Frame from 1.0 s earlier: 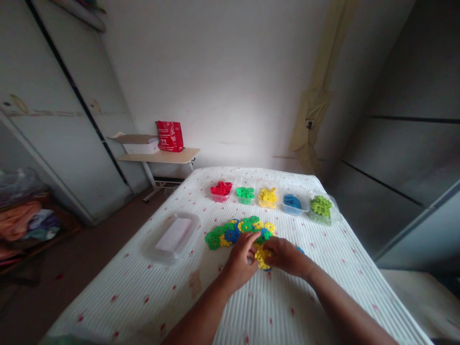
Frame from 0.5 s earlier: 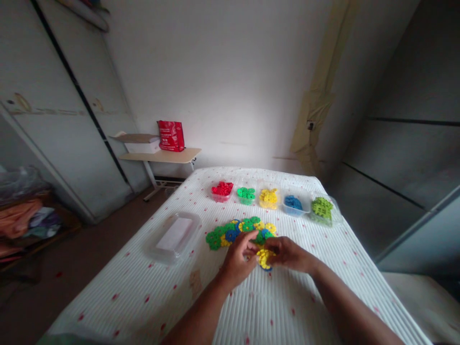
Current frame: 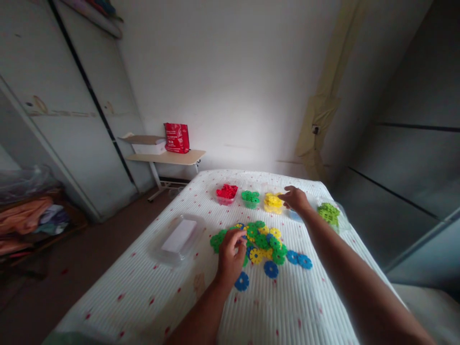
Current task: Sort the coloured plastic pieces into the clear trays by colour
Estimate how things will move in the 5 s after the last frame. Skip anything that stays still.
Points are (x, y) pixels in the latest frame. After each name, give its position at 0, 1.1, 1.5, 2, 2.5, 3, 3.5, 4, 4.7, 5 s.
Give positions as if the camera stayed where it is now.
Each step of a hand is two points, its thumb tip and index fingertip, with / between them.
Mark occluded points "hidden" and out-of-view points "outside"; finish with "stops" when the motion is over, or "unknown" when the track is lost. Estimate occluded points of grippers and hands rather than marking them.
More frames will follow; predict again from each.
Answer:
blue plastic disc: (305, 262) (306, 259) (297, 258) (290, 256) (284, 254) hidden hidden hidden hidden hidden
blue plastic disc: (293, 257) (293, 257) (292, 257) (288, 255) (282, 253) hidden hidden hidden hidden hidden
blue plastic disc: (271, 269) (271, 269) (271, 269) (277, 261) (283, 253) hidden hidden hidden hidden hidden
bunch of green plastic discs: (217, 241) (219, 235) (218, 236) (219, 235) (219, 235) (220, 235) (224, 234) (225, 233) (219, 229) (232, 230)
left hand: (241, 242)/(246, 233) (218, 235)/(222, 230) (219, 235)/(223, 230) (219, 235)/(223, 231) (219, 235)/(223, 231) (218, 235)/(223, 231) (215, 237)/(222, 231) (222, 238)/(223, 229) (221, 230)/(223, 222) (229, 233)/(232, 226)
right hand: (280, 197)/(282, 192) (309, 268)/(303, 258) (297, 262)/(293, 257) unknown

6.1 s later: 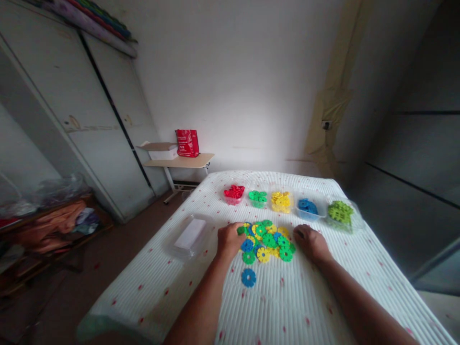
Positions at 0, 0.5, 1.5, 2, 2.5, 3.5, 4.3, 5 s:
bunch of green plastic discs: (241, 230) (224, 239) (255, 191) (258, 197) hidden hidden hidden hidden
bunch of yellow plastic discs: hidden hidden hidden hidden hidden (283, 232) (293, 232) (282, 232)
left hand: (242, 234)/(244, 226) (223, 242)/(228, 230) (253, 195)/(256, 186) (243, 238)/(244, 229) (256, 263)/(257, 239) (275, 262)/(278, 243) (258, 245)/(260, 250) (240, 232)/(243, 236)
right hand: (297, 233)/(295, 238) (297, 233)/(295, 236) (297, 233)/(295, 237) (297, 233)/(295, 237) (277, 247)/(271, 239) (301, 239)/(294, 236) (296, 237)/(289, 227) (285, 232)/(286, 231)

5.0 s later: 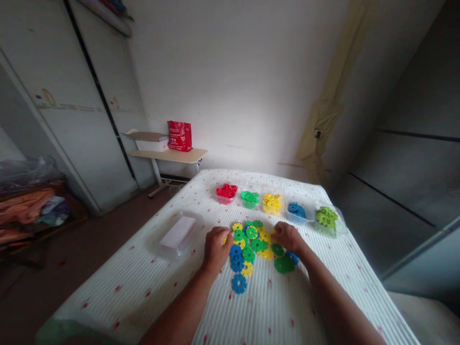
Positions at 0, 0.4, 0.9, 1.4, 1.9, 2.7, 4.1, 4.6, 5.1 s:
bunch of yellow plastic discs: (272, 234) (264, 234) (276, 201) (272, 202) hidden hidden hidden hidden hidden
blue plastic disc: (293, 258) (293, 258) (293, 258) (293, 258) (293, 258) (294, 253) (269, 259) (263, 267) (266, 261)
left hand: (231, 232)/(233, 237) (231, 233)/(233, 237) (228, 232)/(230, 234) (226, 234)/(230, 233) (223, 247)/(233, 244) (219, 242)/(227, 241) stops
right hand: (274, 234)/(275, 234) (266, 240)/(264, 232) (276, 205)/(276, 198) (294, 235)/(293, 240) (295, 237)/(293, 239) (299, 261)/(290, 253) (273, 263)/(259, 253) (272, 273)/(255, 262) (274, 264)/(257, 252)

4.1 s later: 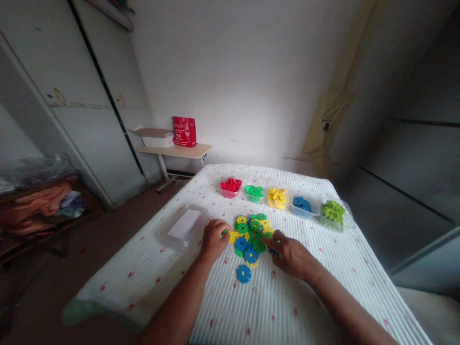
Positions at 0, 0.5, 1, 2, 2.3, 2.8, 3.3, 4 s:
blue plastic disc: (273, 251) (267, 259) (270, 253) (277, 241) (276, 239) (254, 250) (249, 248) (278, 219)
right hand: (277, 255)/(263, 245) (277, 265)/(260, 254) (278, 256)/(261, 245) (279, 247)/(275, 242) (274, 245)/(270, 236) (257, 257)/(255, 248) (253, 254)/(252, 246) (278, 223)/(276, 216)

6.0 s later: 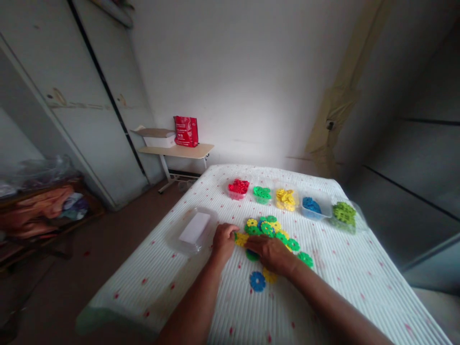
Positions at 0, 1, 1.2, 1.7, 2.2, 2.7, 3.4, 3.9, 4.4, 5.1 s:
blue plastic disc: (257, 281) (257, 267) (265, 231) (281, 241) hidden hidden hidden hidden hidden hidden
blue plastic disc: hidden (257, 265) (265, 231) (281, 241) hidden hidden hidden hidden hidden hidden
right hand: (258, 252)/(245, 250) (259, 274)/(255, 260) (267, 236)/(260, 225) (284, 244)/(274, 233) (278, 240)/(270, 227) (275, 240)/(269, 228) (279, 243)/(272, 232) (271, 236)/(268, 229) (272, 238)/(271, 230) (280, 230)/(276, 224)

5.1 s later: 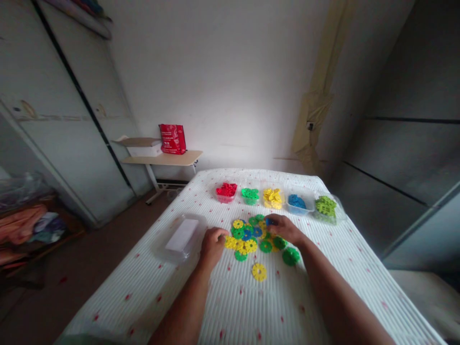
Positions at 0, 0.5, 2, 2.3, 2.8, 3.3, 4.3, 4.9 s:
left hand: (221, 238)/(228, 236) (220, 238)/(228, 236) (221, 238)/(227, 236) (221, 238)/(228, 237) (221, 238)/(228, 236) (222, 238)/(229, 237) (244, 248)/(248, 236) (239, 244)/(240, 244)
right hand: (267, 228)/(263, 222) (293, 200)/(293, 191) (286, 250)/(286, 242) (291, 264)/(285, 254) (295, 253)/(293, 248) (295, 254)/(290, 250) (258, 237)/(250, 233) (260, 233)/(249, 228)

